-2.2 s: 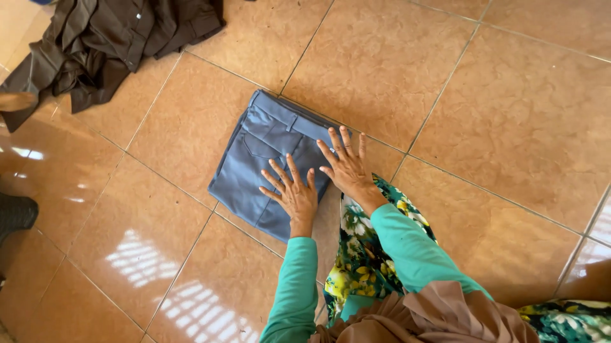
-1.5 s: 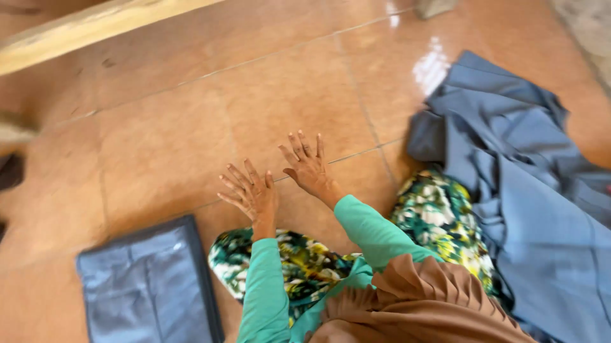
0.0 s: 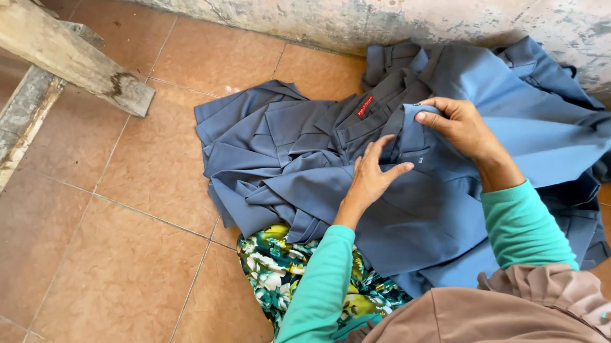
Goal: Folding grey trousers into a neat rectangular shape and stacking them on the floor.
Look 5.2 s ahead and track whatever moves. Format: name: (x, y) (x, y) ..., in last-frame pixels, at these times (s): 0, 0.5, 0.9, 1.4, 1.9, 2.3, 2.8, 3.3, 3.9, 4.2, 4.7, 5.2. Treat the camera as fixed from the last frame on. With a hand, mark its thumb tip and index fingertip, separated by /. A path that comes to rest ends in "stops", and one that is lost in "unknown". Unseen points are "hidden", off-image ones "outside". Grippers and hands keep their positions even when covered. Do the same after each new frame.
grey-blue trousers: (496, 148) (408, 172) (391, 181) (344, 191) (355, 200) (347, 218) (277, 188) (140, 271) (142, 334) (156, 336) outside outside
left hand: (413, 167)/(393, 135) (272, 245)/(274, 243) (286, 240)/(273, 210) (262, 243)/(240, 200) (267, 245)/(266, 228) (269, 235)/(261, 226) (155, 216)/(165, 211) outside outside outside outside outside
right hand: (416, 118)/(413, 111) (314, 188)/(303, 172) (334, 138)/(345, 120) (287, 233)/(276, 233) (344, 274)/(351, 248) (397, 249)/(409, 243) (338, 181)/(355, 171) (187, 252)/(197, 255) outside outside (184, 303)/(181, 306) (172, 305)/(173, 309)

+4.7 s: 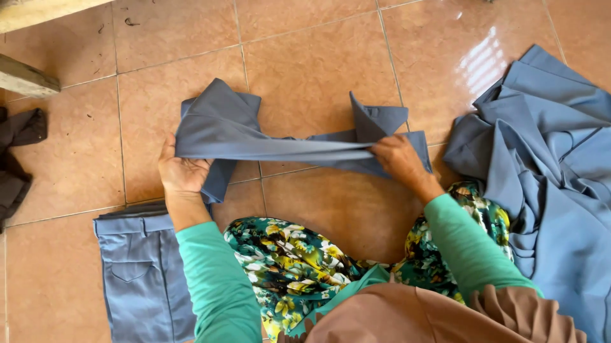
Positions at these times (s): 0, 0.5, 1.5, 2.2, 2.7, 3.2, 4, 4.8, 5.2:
grey-blue trousers: (277, 143) (277, 129) (298, 142) (305, 155) (296, 156) (354, 150) (324, 157) (292, 142) (335, 144)
left hand: (165, 133)/(188, 126) (126, 167)/(143, 158) (309, 180)/(303, 169) (279, 173)/(300, 167) (293, 188)/(286, 170) (361, 191)/(360, 180) (284, 195)/(260, 186) (284, 135)/(290, 123) (348, 195)/(345, 216)
right hand: (376, 154)/(372, 153) (397, 152)/(388, 154) (415, 133)/(416, 108) (333, 165)/(334, 138) (395, 175)/(413, 159) (392, 129)/(394, 107) (341, 221)/(347, 184) (342, 202)/(339, 200) (356, 186)/(365, 187)

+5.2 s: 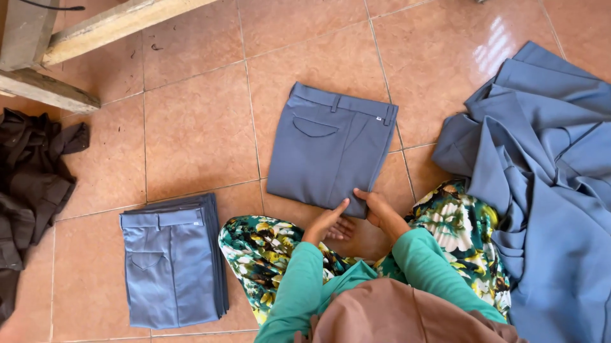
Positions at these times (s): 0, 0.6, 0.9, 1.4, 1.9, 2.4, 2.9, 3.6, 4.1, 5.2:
grey-blue trousers: (331, 148) (333, 198) (186, 238) (100, 327) (264, 264) stops
left hand: (347, 197)/(346, 217) (300, 214)/(295, 205) (163, 266)/(159, 259) outside (162, 298)/(129, 302) (187, 258)/(159, 256) (272, 186)/(251, 174) (558, 214)/(578, 189) outside outside
right hand: (352, 186)/(363, 188) (386, 167)/(386, 166) (253, 162)/(249, 147) (190, 260)/(199, 239) (181, 264)/(152, 253) (204, 253)/(175, 238) (283, 186)/(274, 164) (587, 231)/outside outside outside

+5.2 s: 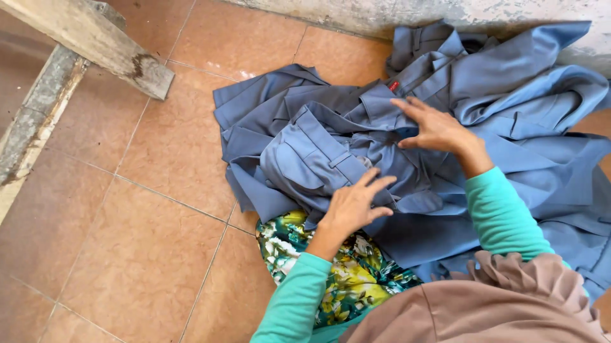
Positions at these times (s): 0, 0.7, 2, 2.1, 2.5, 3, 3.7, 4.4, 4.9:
grey-blue trousers: (420, 143) (313, 203) (287, 209) (286, 211) (265, 222) (294, 218) (248, 247) (231, 244) (193, 295)
left hand: (389, 214)/(394, 180) (220, 264)/(221, 256) (217, 260)/(219, 265) (215, 262)/(217, 266) (213, 264)/(213, 269) (251, 251)/(253, 255) (170, 239)/(172, 231) outside outside
right hand: (401, 145)/(395, 102) (231, 158)/(228, 138) (263, 272)/(239, 258) (265, 259)/(245, 242) (230, 269)/(224, 273) (249, 279)/(240, 281) (321, 284)/(313, 261) (228, 272)/(226, 271) (192, 325)/(198, 325)

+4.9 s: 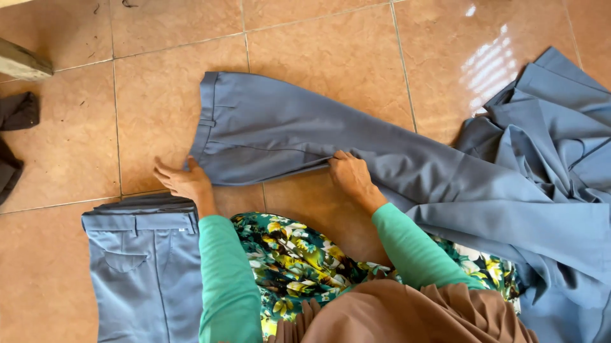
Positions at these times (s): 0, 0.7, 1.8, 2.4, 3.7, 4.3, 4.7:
grey-blue trousers: (382, 157) (349, 148) (298, 121) (290, 138) (332, 107) (308, 149) (296, 160)
left hand: (191, 158)/(156, 158) (246, 140)/(258, 129) (174, 117)/(181, 94) (183, 187)/(176, 169) (395, 109)/(418, 90) (294, 194)/(285, 198) (239, 191)/(241, 195)
right hand: (332, 164)/(333, 169) (385, 200)/(386, 202) (431, 95)/(437, 100) (379, 193)/(369, 179) (450, 106)/(433, 110) (436, 131)/(444, 135) (425, 137)/(429, 133)

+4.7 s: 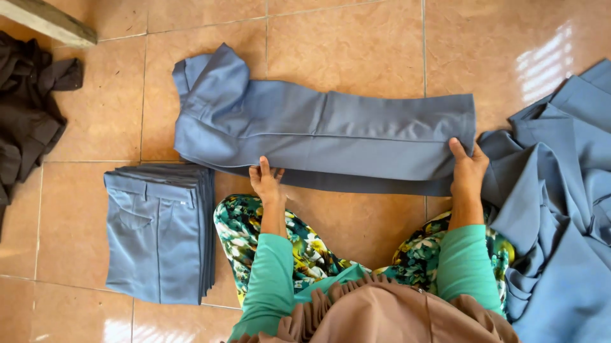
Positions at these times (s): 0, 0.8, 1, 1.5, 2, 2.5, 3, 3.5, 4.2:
grey-blue trousers: (320, 138) (333, 129) (356, 134) (366, 128) (339, 127) (360, 128) (379, 136) (369, 140) (301, 139)
left hand: (262, 156)/(263, 161) (322, 160)/(315, 143) (355, 158)/(350, 141) (441, 222)/(445, 201) (349, 159)/(345, 146) (354, 167)/(351, 148) (330, 157)/(315, 139) (317, 167)/(298, 155) (287, 138)/(292, 127)
right hand: (451, 139)/(458, 136) (439, 159)/(452, 158) (527, 168)/(516, 148) (473, 120)/(487, 97) (446, 161)/(460, 149) (476, 160)/(480, 147) (335, 142)/(344, 112) (366, 203)/(383, 168) (362, 192)/(358, 174)

